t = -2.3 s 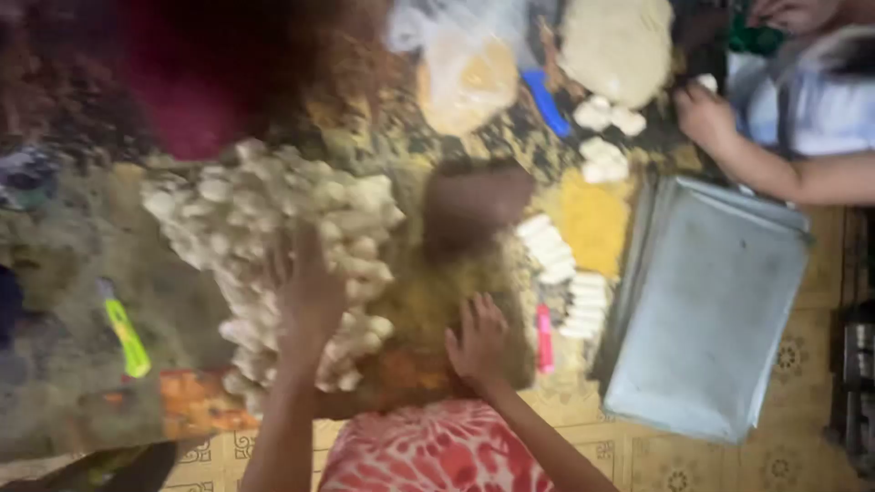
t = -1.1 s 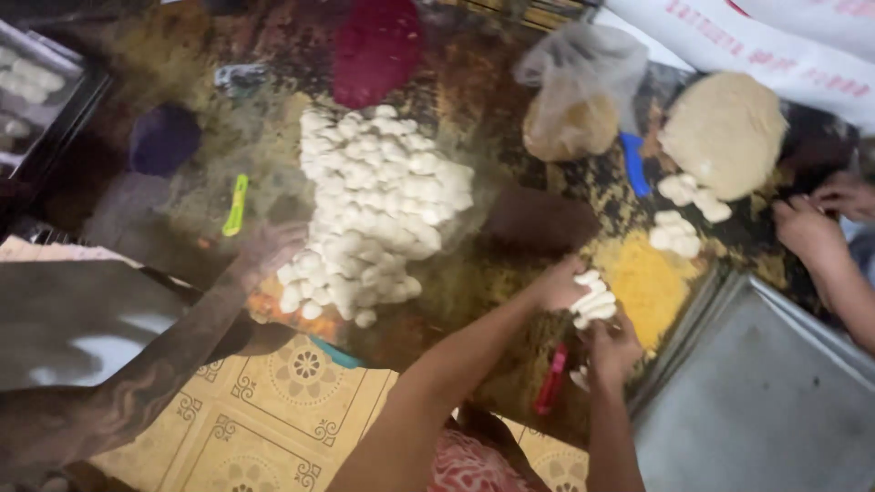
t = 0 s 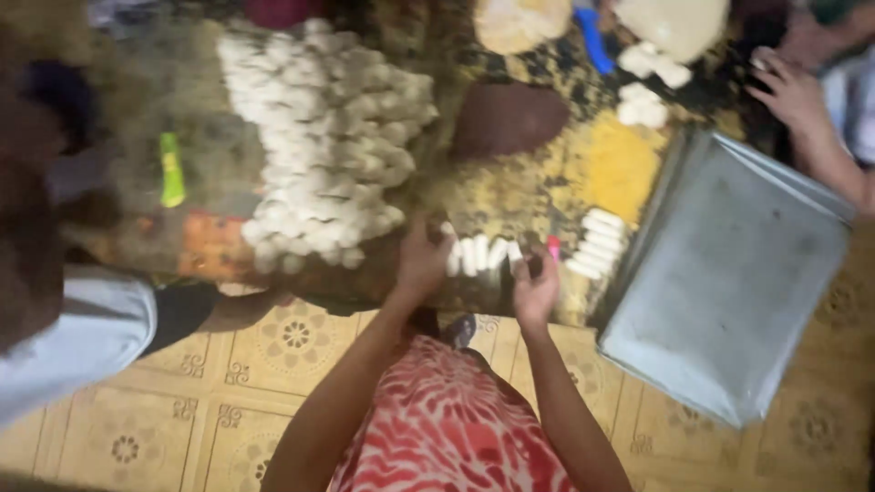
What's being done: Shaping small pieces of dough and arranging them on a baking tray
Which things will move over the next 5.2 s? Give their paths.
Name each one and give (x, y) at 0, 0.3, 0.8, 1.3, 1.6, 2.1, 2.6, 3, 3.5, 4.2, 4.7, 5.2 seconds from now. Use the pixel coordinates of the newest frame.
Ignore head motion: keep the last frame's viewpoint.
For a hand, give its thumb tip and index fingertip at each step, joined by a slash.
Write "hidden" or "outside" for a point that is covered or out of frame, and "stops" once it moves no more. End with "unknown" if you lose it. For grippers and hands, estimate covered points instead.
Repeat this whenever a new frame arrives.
pink utility knife: (554, 249) (554, 249) (554, 249) (554, 249) (554, 249) (554, 249) (554, 249) (549, 255) (528, 254) (507, 252) (506, 238) (504, 236)
bunch of small dough rolls: (481, 254) (480, 246) (482, 237) (488, 221) (489, 213) (487, 223) (494, 217) stops
left hand: (454, 233)/(439, 215) (491, 210)/(479, 197) (467, 231)/(455, 208) (487, 210)/(471, 193) (496, 202)/(482, 193) (472, 240)/(458, 227) (487, 231)/(478, 218) (502, 241)/(486, 208) (511, 227)/(516, 199) (506, 234)/(514, 209) (504, 225)/(508, 201) (499, 213)/(507, 191)
right hand: (519, 264)/(531, 250) (520, 232)/(524, 224) (499, 236)/(514, 228) (508, 232)/(514, 217) (500, 218)/(501, 215) (501, 257)/(510, 246) (516, 243)/(515, 236) (543, 275)/(552, 264) (518, 261)/(529, 247) (499, 271)/(506, 238) (491, 260)/(500, 228) (495, 239)/(502, 207)

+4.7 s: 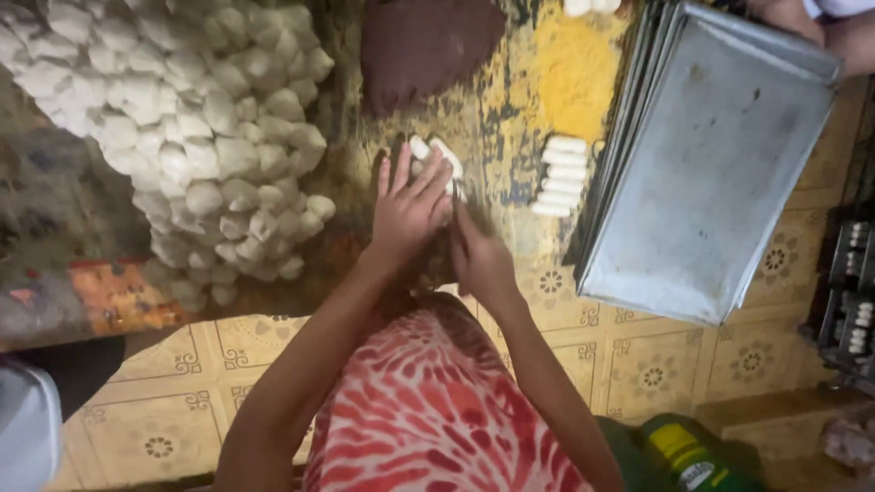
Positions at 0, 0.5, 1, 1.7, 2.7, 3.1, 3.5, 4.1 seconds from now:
pink utility knife: (458, 205) (456, 203) (453, 201) hidden hidden (493, 196) (496, 222) (496, 222)
bunch of small dough rolls: (437, 169) (437, 169) (437, 169) (437, 169) (437, 169) (437, 169) (433, 179) (543, 88)
left hand: (451, 198)/(450, 167) (443, 182)/(446, 153) (429, 193)/(435, 162) (424, 193)/(430, 163) (422, 196)/(421, 167) (420, 209)/(433, 138) (426, 205)/(449, 151) (561, 47)/(559, 33)
right hand: (446, 244)/(448, 203) (445, 218)/(444, 178) (436, 235)/(440, 195) (426, 220)/(428, 180) (423, 249)/(423, 210) (497, 219)/(515, 195) (431, 221)/(463, 170) (562, 192)/(615, 169)

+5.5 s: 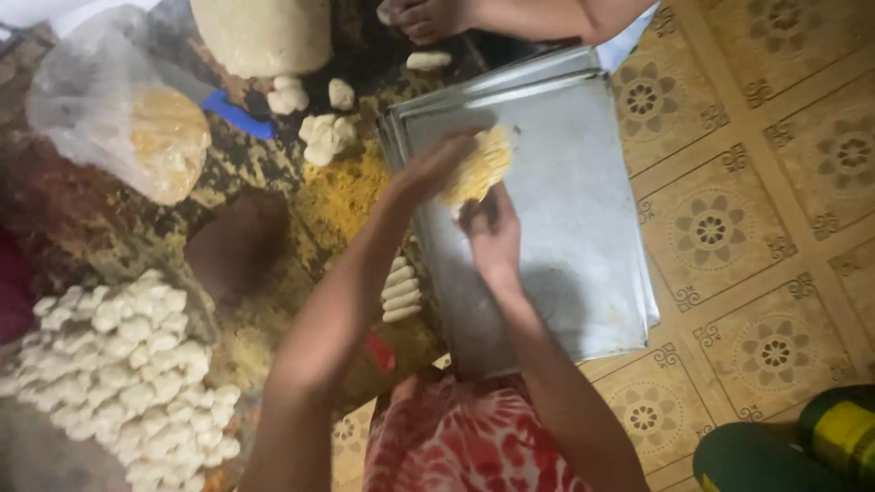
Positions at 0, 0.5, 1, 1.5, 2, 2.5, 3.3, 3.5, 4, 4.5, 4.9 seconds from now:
pink utility knife: (379, 350) (379, 350) (379, 350) (379, 350) (379, 350) (379, 350) (379, 350) (379, 350) (379, 350) (352, 329) (332, 377)
bunch of small dough rolls: (399, 288) (395, 282) (346, 323) (295, 400) (273, 401) (280, 397) (231, 381) (250, 372) (234, 375) (245, 375) (205, 394)
left hand: (476, 139)/(489, 128) (380, 275)/(373, 248) (318, 329)/(315, 309) (269, 415)/(265, 405) (236, 365)/(217, 354) (279, 415)/(268, 393) (240, 384)/(224, 374) (279, 407)/(271, 391) (271, 387)/(259, 377) (279, 380)/(262, 369) (276, 367)/(266, 343)
right hand: (475, 200)/(495, 171) (397, 339)/(420, 298) (353, 351)/(363, 322) (302, 410)/(305, 387) (272, 351)/(268, 344) (294, 406)/(303, 380) (278, 383)/(270, 371) (297, 405)/(293, 388) (275, 387)/(274, 382) (334, 357)/(339, 345) (300, 415)/(302, 402)

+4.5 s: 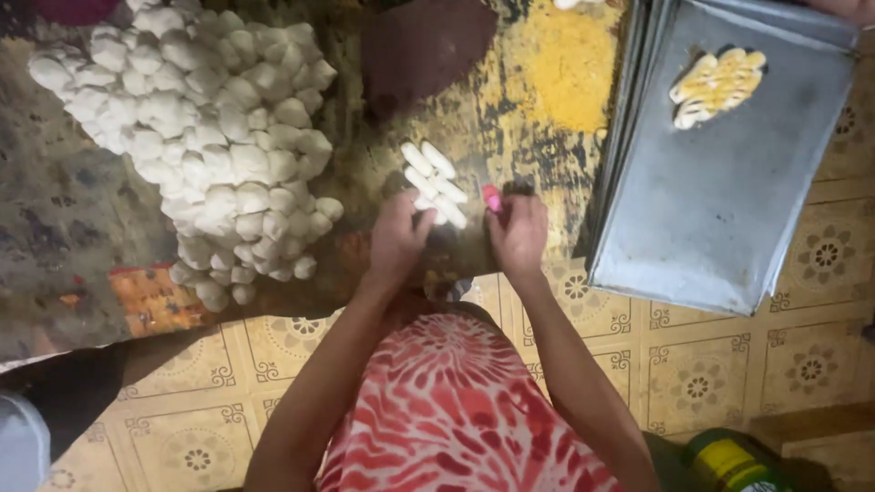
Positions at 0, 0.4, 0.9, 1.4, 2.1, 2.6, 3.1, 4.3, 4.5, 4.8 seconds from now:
pink utility knife: (492, 200) (482, 233) (461, 228) hidden hidden (450, 220) hidden hidden hidden (508, 200)
left hand: (435, 211)/(416, 193) (448, 194)/(446, 165) (447, 194)/(443, 164) (441, 194)/(437, 163) (435, 186)/(434, 158) (425, 201)/(425, 174) (419, 202)/(419, 175) (408, 201)/(405, 173) (407, 200)/(406, 172) (417, 230)/(430, 147)
right hand: (489, 214)/(505, 204) (475, 249)/(474, 238) (452, 246)/(453, 212) (436, 207)/(438, 174) (433, 212)/(433, 175) (433, 239)/(432, 199) (434, 282)/(428, 242) (408, 228)/(412, 189) (437, 278)/(440, 250) (498, 216)/(528, 182)

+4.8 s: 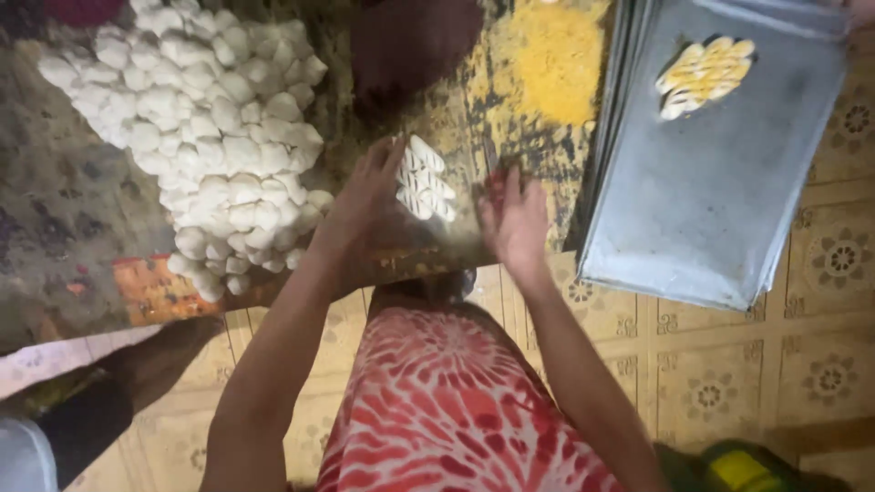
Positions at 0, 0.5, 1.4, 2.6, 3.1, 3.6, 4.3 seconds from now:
pink utility knife: (495, 189) (519, 175) stops
bunch of small dough rolls: (425, 179) (431, 188) (558, 45) (795, 112) (781, 110) stops
left hand: (401, 215)/(410, 131) (435, 162)/(421, 146) (566, 85)/(599, 55) (807, 113)/(816, 95) (475, 88)/(472, 81) (297, 88)/(279, 76) (400, 215)/(400, 205)
right hand: (480, 200)/(510, 166) (428, 234)/(458, 175) (562, 218)/(586, 207) (803, 129)/(822, 120) (547, 196)/(552, 170) (499, 144)/(511, 121) (455, 91)/(459, 87)

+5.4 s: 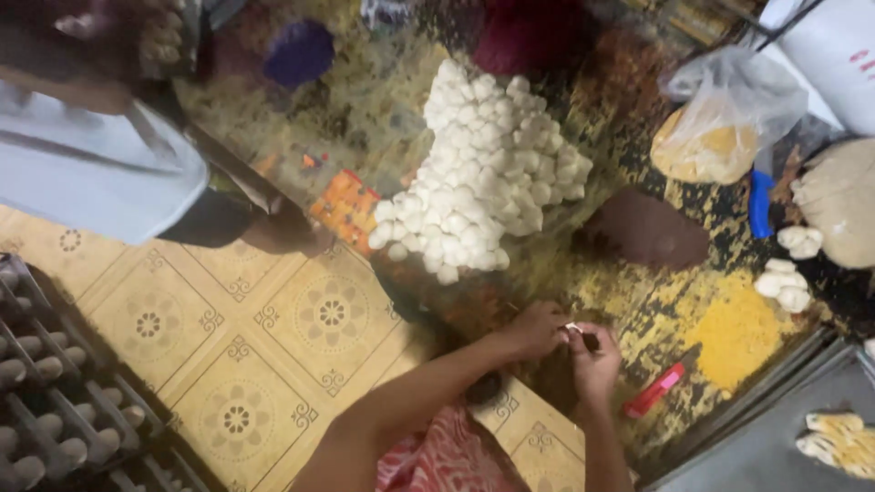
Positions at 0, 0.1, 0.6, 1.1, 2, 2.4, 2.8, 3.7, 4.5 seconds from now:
small white dough piece: (571, 329) (570, 332) (572, 331) (558, 342) (573, 320) (578, 286) stops
small white dough piece: hidden hidden hidden hidden hidden (551, 269) (557, 301) (565, 323) (559, 327)
left hand: (567, 334)/(572, 327) (580, 331)/(564, 333) (570, 329)/(573, 316) (570, 349)/(576, 334) (505, 276)/(511, 272) (543, 277)/(555, 263) (557, 311)/(562, 298) (564, 324)/(576, 308) (560, 327)/(568, 313)
right hand: (572, 330)/(577, 329) (568, 334)/(575, 330) (570, 334)/(586, 340) (570, 351)/(575, 345) (589, 324)/(594, 320) (641, 264)/(655, 254) (633, 256)/(638, 259) (571, 329)/(573, 327) (556, 336)/(560, 331)

